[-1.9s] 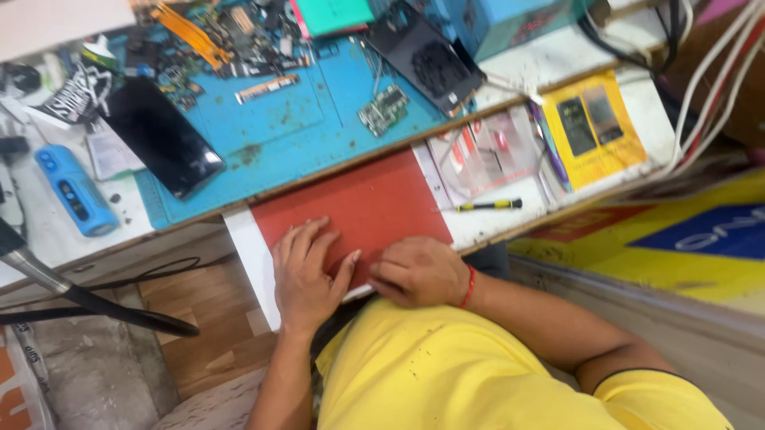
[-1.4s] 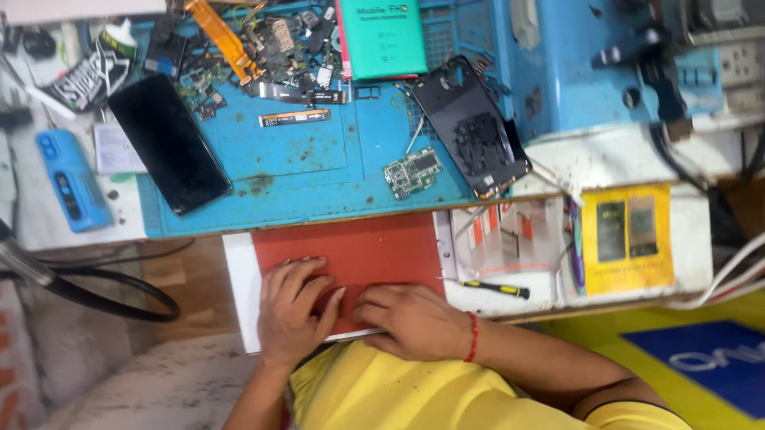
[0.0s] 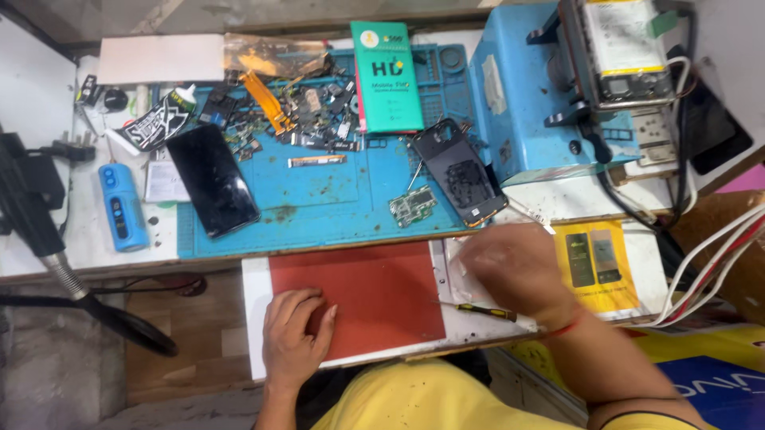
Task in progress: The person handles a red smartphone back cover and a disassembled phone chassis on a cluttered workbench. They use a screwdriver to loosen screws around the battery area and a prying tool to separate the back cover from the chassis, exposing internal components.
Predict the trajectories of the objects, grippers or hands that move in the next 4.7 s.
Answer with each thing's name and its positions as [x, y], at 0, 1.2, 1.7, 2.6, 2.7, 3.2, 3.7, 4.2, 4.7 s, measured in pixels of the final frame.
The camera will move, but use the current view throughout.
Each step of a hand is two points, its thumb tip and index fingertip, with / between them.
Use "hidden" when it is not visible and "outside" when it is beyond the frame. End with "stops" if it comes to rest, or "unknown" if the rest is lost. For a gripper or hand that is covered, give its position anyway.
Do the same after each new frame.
left hand: [333, 309]/[322, 301] [353, 311]/[343, 303] [362, 293]/[344, 298] [364, 282]/[340, 306] [365, 283]/[341, 307] [328, 267]/[315, 282] [344, 272]/[327, 284] [253, 198]/[191, 171] [256, 208]/[174, 157]
right hand: [471, 259]/[464, 255] [642, 58]/[661, 37] [508, 249]/[524, 244] [557, 204]/[566, 209] [564, 204]/[571, 208] [569, 199]/[570, 221] [534, 206]/[549, 217] [549, 206]/[561, 216] [544, 195]/[558, 213]

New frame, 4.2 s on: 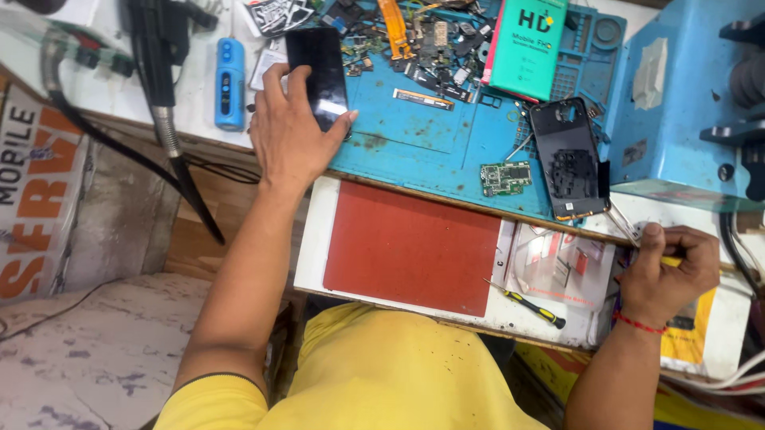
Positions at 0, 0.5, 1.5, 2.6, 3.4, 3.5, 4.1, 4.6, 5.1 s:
red smartphone: [319, 74] [320, 77] [426, 188] [402, 235] [396, 236] [396, 238] [403, 246] [406, 247] [433, 242]
left hand: [351, 118]/[305, 70] [349, 130]/[293, 51] [406, 185]/[446, 179] [352, 234]/[424, 204] [346, 207]/[404, 198] [344, 207]/[386, 176] [365, 207]/[385, 182] [372, 213]/[393, 184] [433, 239]/[442, 228]
right hand: [650, 239]/[658, 254] [650, 225]/[657, 249] [652, 229]/[659, 250] [399, 296]/[441, 266] [392, 296]/[437, 255] [398, 297]/[442, 256] [436, 309]/[436, 288] [432, 296]/[435, 279] [456, 283]/[447, 270]

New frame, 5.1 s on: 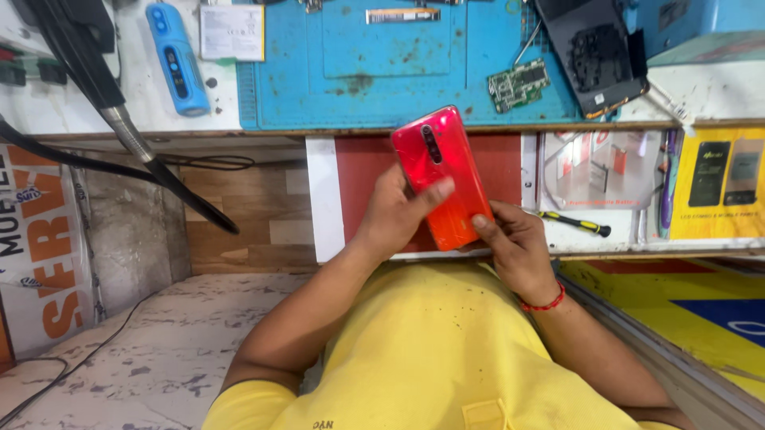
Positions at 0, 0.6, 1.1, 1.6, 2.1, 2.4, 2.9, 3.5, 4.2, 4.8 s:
red smartphone: [443, 178] [437, 189] [369, 16] outside outside outside stops
phone chassis with exposed battery: hidden hidden hidden outside hidden hidden hidden hidden outside [591, 73]
left hand: [443, 175]/[449, 160] [428, 171]/[442, 168] [359, 15]/outside outside [383, 35]/outside [404, 70]/[379, 20] [427, 154]/[392, 172] [448, 179]/[420, 183] [443, 180]/[412, 185] [503, 156]/[493, 97]
right hand: [477, 216]/[465, 205] [459, 213]/[465, 194] [456, 208]/[457, 189] [452, 207]/[453, 187] [450, 208]/[452, 188] [450, 209]/[453, 190] [449, 203]/[454, 182] [645, 111]/[651, 112] outside [636, 149]/[641, 134]

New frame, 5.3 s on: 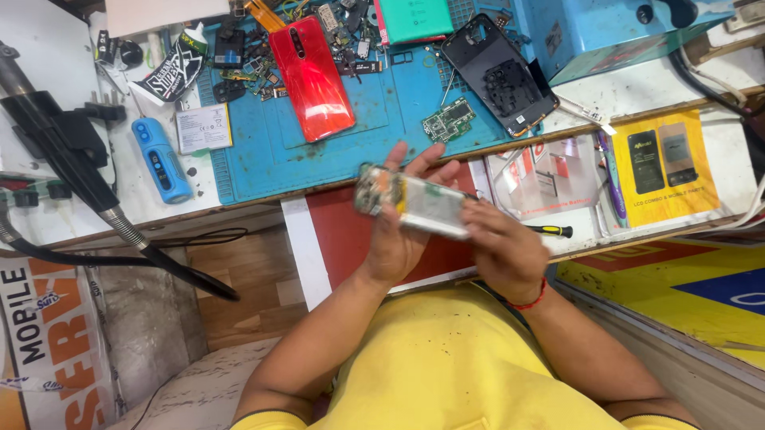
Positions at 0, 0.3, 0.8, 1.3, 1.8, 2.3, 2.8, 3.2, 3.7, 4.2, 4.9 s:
phone chassis with exposed battery: [418, 203] [405, 198] [419, 205] [418, 198] [403, 220] [412, 222] [420, 253] [419, 251] [413, 226] [404, 215] [418, 202]
left hand: [383, 209]/[405, 145] [399, 208]/[420, 162] [412, 213]/[442, 182] [401, 202]/[440, 176] [322, 191]/[411, 188] [395, 185]/[435, 197] [400, 217]/[443, 233] [398, 228]/[443, 236] [397, 217]/[432, 209] [405, 223]/[420, 198] [418, 220]/[433, 192]
right hand: [473, 230]/[471, 222] [425, 244]/[439, 199] [436, 216]/[443, 209] [438, 211]/[447, 200] [445, 223]/[444, 220] [421, 228]/[437, 221] [439, 259]/[452, 268] [441, 266]/[454, 268] [430, 240]/[438, 241] [424, 234]/[421, 219] [425, 224]/[427, 212]

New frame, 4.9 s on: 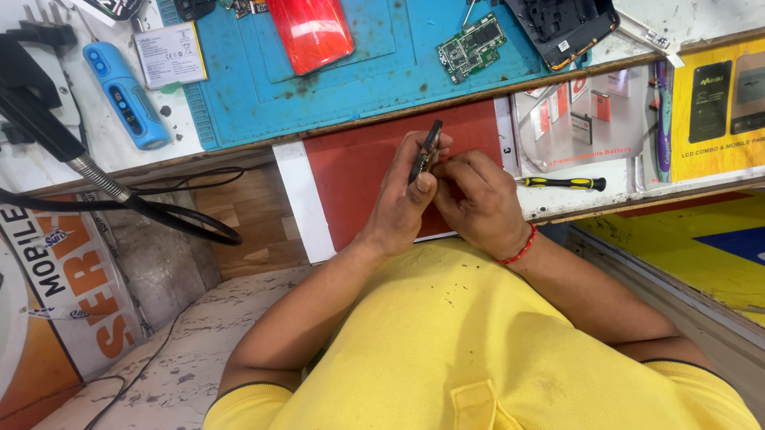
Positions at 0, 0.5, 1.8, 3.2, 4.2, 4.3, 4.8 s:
phone chassis with exposed battery: [427, 155] [426, 156] [416, 163] [394, 185] stops
left hand: [426, 182]/[445, 142] [429, 190]/[444, 142] [411, 177]/[436, 144] [316, 132]/[405, 138] [305, 147]/[401, 147] [303, 147]/[395, 141] [302, 143]/[395, 141]
right hand: [434, 179]/[437, 166] [436, 174]/[442, 165] [438, 177]/[443, 174] [436, 182]/[437, 187] [450, 199]/[446, 186] [446, 203]/[442, 194] [449, 199]/[444, 197]

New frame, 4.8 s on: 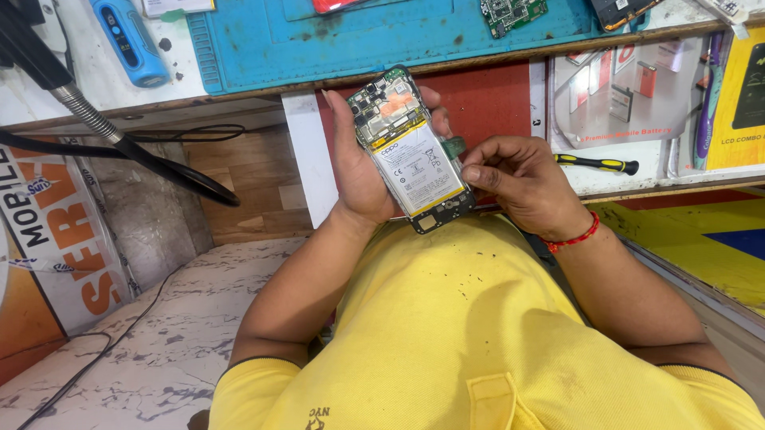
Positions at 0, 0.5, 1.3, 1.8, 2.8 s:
phone chassis with exposed battery: [410, 150] [409, 145] [448, 135] [412, 118] [400, 134]
left hand: [322, 94]/[426, 100] [325, 105]/[435, 106] [435, 120]/[479, 88] [357, 74]/[427, 50] [324, 98]/[382, 60]
right hand: [471, 171]/[465, 169] [472, 165]/[466, 160] [460, 151]/[463, 143] [460, 141]/[464, 136] [481, 157]/[471, 148]

